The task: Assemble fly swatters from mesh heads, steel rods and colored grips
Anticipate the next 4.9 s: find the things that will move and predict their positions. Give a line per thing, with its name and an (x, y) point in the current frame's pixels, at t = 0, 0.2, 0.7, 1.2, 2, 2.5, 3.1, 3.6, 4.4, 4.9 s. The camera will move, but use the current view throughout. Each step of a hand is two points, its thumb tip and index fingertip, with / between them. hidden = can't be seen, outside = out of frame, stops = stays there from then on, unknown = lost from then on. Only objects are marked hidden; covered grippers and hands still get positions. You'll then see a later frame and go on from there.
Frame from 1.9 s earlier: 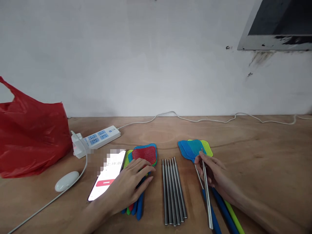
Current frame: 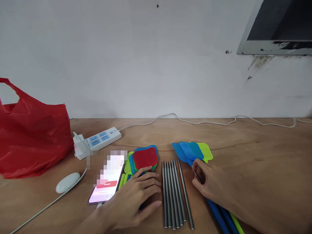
blue mesh swatter head: (183, 152) (184, 149) (191, 142) (199, 142) (211, 155) (206, 152) (218, 164) (216, 171) (221, 169) (233, 167)
steel rod: (198, 177) (197, 174) (200, 176) (195, 176) (181, 172) (176, 172) (178, 187) (174, 194) (174, 195) (176, 191)
blue grip: (218, 216) (219, 213) (210, 210) (191, 211) (158, 189) (155, 187) (160, 193) hidden hidden hidden
left hand: (160, 204)/(166, 199) (160, 204)/(167, 199) (161, 204)/(165, 199) (161, 202)/(166, 199) (159, 192)/(156, 202) (154, 190)/(152, 198) (160, 196)/(159, 202) (159, 200)/(157, 206) (157, 201)/(148, 214) (148, 201)/(141, 212)
right hand: (197, 177)/(195, 174) (196, 174)/(198, 170) (195, 161)/(195, 162) (196, 159)/(194, 164) (195, 172)/(188, 173) (194, 178)/(184, 168) (188, 186)/(193, 188) (180, 192)/(187, 194) (191, 190)/(198, 199) (204, 181)/(207, 192)

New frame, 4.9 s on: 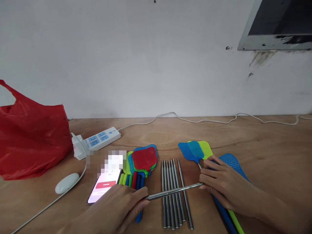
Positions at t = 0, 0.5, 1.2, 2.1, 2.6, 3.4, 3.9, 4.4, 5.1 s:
blue mesh swatter head: (233, 166) (224, 171) (205, 171) (207, 157) (210, 158) (212, 138) (209, 137) (204, 136) (166, 162)
steel rod: (175, 191) (170, 186) (163, 181) (171, 173) (179, 179) (188, 179) (191, 186) (196, 191) (214, 204)
blue grip: hidden (130, 199) (140, 190) (150, 186) (163, 191) (143, 179) (142, 178) (139, 181) (135, 205)
left hand: (146, 201)/(139, 213) (138, 201)/(131, 210) (146, 192)/(138, 200) (150, 189)/(148, 197) (167, 192)/(162, 205) (148, 180)/(149, 173) (146, 177)/(146, 166) (144, 178)/(143, 172) (143, 172)/(149, 161)
right hand: (203, 181)/(207, 191) (214, 154)/(209, 148) (196, 164)/(201, 169) (211, 158)/(208, 167) (187, 165)/(183, 173) (198, 149)/(197, 159) (195, 151)/(196, 164) (194, 151)/(196, 166) (188, 179)/(198, 193)

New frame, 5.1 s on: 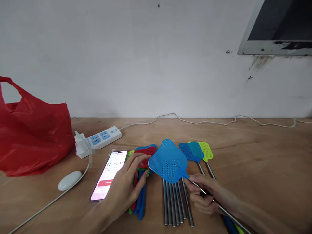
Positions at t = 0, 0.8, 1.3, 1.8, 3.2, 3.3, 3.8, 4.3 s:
blue mesh swatter head: (168, 161) (152, 174) (157, 198) (167, 164) (149, 155) stops
steel rod: (214, 201) (221, 214) (214, 200) (214, 195) (212, 196) (213, 196) (206, 193) (196, 185)
left hand: (145, 170)/(151, 160) (142, 164)/(143, 171) (155, 177)/(150, 187) (149, 167)/(151, 160) (147, 167)/(151, 161) (148, 170)/(153, 162) (151, 178)/(158, 170) (157, 194)/(165, 185)
right hand: (189, 177)/(199, 192) (181, 191)/(199, 205) (185, 178)/(182, 190) (187, 175)/(175, 172) (190, 165)/(186, 180) (191, 162)/(191, 180) (194, 155)/(196, 170) (188, 167)/(186, 152)

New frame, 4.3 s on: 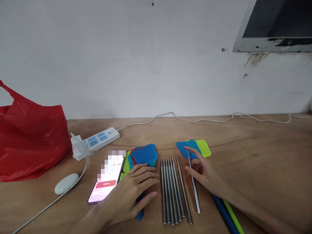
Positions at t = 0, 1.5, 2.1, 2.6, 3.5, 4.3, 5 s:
steel rod: (184, 192) (184, 192) (185, 187) (189, 182) (190, 162) (200, 168) (182, 186)
steel rod: (194, 183) (192, 192) (194, 200) (213, 211) (213, 211) (213, 211) (208, 198)
left hand: (155, 194)/(163, 185) (157, 200)/(164, 191) (158, 200)/(165, 194) (159, 201)/(166, 196) stops
right hand: (187, 166)/(184, 151) (192, 223)/(184, 194) (185, 182)/(187, 183) (190, 182)/(182, 174) (190, 168)/(186, 169) (192, 169)/(186, 165) (196, 171)/(196, 172)

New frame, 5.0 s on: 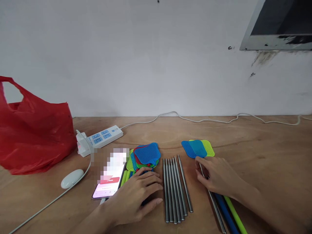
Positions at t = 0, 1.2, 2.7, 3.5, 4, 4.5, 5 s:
steel rod: (212, 198) (188, 187) stops
blue mesh head on steel rod: (194, 149) (194, 149) (194, 149) (195, 149) (190, 143) (186, 142) (209, 147)
blue grip: (227, 213) (227, 213) (227, 213) (229, 216) (227, 223) (238, 220) (171, 213)
left hand: (162, 201)/(167, 196) (161, 202)/(169, 195) (173, 223)/(166, 199) (168, 206)/(164, 200) (166, 201)/(162, 201) (164, 199)/(162, 201) (162, 193)/(163, 202)
right hand: (199, 171)/(199, 172) (189, 177)/(187, 180) (183, 219)/(191, 201) (202, 167)/(201, 163) (197, 166)/(199, 165) (198, 158)/(191, 159) (194, 167)/(189, 164)

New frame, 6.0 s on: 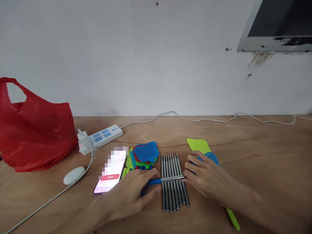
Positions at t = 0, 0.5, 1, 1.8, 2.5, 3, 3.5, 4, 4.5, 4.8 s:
blue mesh head on steel rod: (211, 159) (217, 163) (228, 160) (198, 176) (205, 169) (217, 170) (222, 170) (223, 166) (230, 165) (225, 168)
blue grip: (152, 183) (147, 185) (141, 188) (149, 188) (150, 189) (161, 187) (168, 198) (156, 192) (130, 169) (130, 171)
left hand: (158, 186)/(159, 185) (155, 187)/(150, 194) (148, 190)/(140, 197) (156, 191)/(149, 199) (158, 190)/(152, 200) (163, 190)/(161, 195) (167, 199)/(161, 213) (148, 195)/(147, 203) (132, 167)/(131, 158) (132, 167)/(131, 155)
right hand: (182, 173)/(186, 176) (190, 182)/(195, 187) (197, 177)/(200, 182) (191, 176)/(187, 165) (200, 155)/(199, 154) (173, 186)/(175, 183) (180, 193)/(185, 195) (193, 181)/(194, 187) (194, 173)/(194, 179) (191, 177)/(191, 183)

